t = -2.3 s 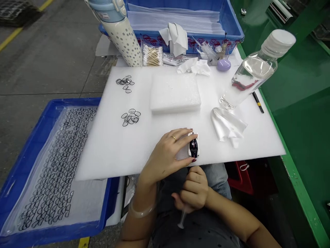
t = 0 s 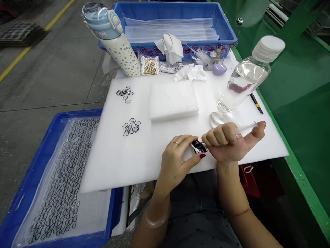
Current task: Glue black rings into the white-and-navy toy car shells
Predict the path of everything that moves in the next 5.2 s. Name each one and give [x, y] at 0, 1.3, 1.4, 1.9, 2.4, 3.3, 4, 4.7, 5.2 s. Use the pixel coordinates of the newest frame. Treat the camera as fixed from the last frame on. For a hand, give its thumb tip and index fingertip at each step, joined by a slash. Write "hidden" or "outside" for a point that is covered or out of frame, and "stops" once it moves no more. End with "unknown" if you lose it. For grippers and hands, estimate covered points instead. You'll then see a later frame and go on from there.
white-and-navy toy car shell: [199, 147] [200, 147] [200, 147] [200, 152] stops
clear glue syringe: [236, 131] [237, 144] [231, 147] [190, 91] stops
white wiping cloth: [221, 119] [221, 119] [221, 119] [221, 119] [222, 108] [269, 178] [204, 201] [188, 169] [245, 183]
small black oval ring: hidden hidden hidden hidden hidden [127, 135] [148, 149] [180, 171] [183, 172]
left hand: [204, 151]/[200, 139] [205, 151]/[201, 141] [205, 151]/[201, 141] [203, 157]/[201, 142] [202, 165]/[206, 152] [129, 137]/[127, 138] [202, 190]/[205, 181] [181, 172]/[185, 164] [182, 177]/[186, 168]
right hand: [271, 121]/[235, 141] [284, 143]/[232, 156] [276, 151]/[227, 161] [194, 62]/[189, 67] [216, 116]/[216, 118] [285, 165]/[272, 171] [205, 184]/[205, 198] [196, 175]/[185, 171] [257, 169]/[250, 178]

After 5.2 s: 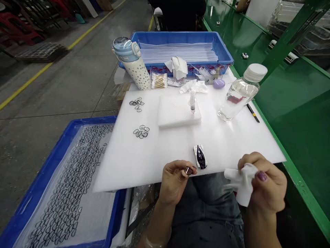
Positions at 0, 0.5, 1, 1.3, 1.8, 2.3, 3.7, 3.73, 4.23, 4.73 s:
white wiping cloth: [242, 182] [215, 167] [204, 167] [216, 161] [211, 161] [208, 158] [210, 158] [210, 158] [209, 165] [223, 129]
small black oval ring: [188, 170] [188, 167] [190, 167] [188, 167] [202, 161] hidden hidden hidden hidden hidden
left hand: [187, 173]/[190, 168] [186, 169]/[187, 163] [190, 170]/[187, 164] [187, 169]/[187, 163] [200, 162]/[202, 158] [196, 161]/[198, 153] [197, 160]/[199, 148] [196, 160]/[199, 147] [194, 160]/[201, 151] [195, 158]/[200, 151]
right hand: [251, 168]/[246, 176] [218, 169]/[213, 167] [208, 170]/[202, 169] [219, 159]/[214, 161] [210, 159]/[207, 160] [208, 158]/[205, 159] [206, 157]/[206, 160] [206, 157]/[206, 160] [209, 169]/[203, 166] [218, 142]/[218, 133]

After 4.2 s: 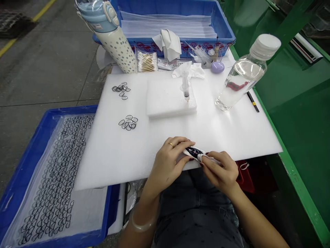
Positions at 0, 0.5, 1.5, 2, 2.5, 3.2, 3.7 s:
white-and-navy toy car shell: [195, 154] [196, 153] [200, 153] hidden hidden [321, 169] [321, 169]
white wiping cloth: [205, 158] [222, 120] stops
right hand: [205, 162]/[199, 159] [216, 134]/[217, 124] [209, 155]/[197, 141] unknown

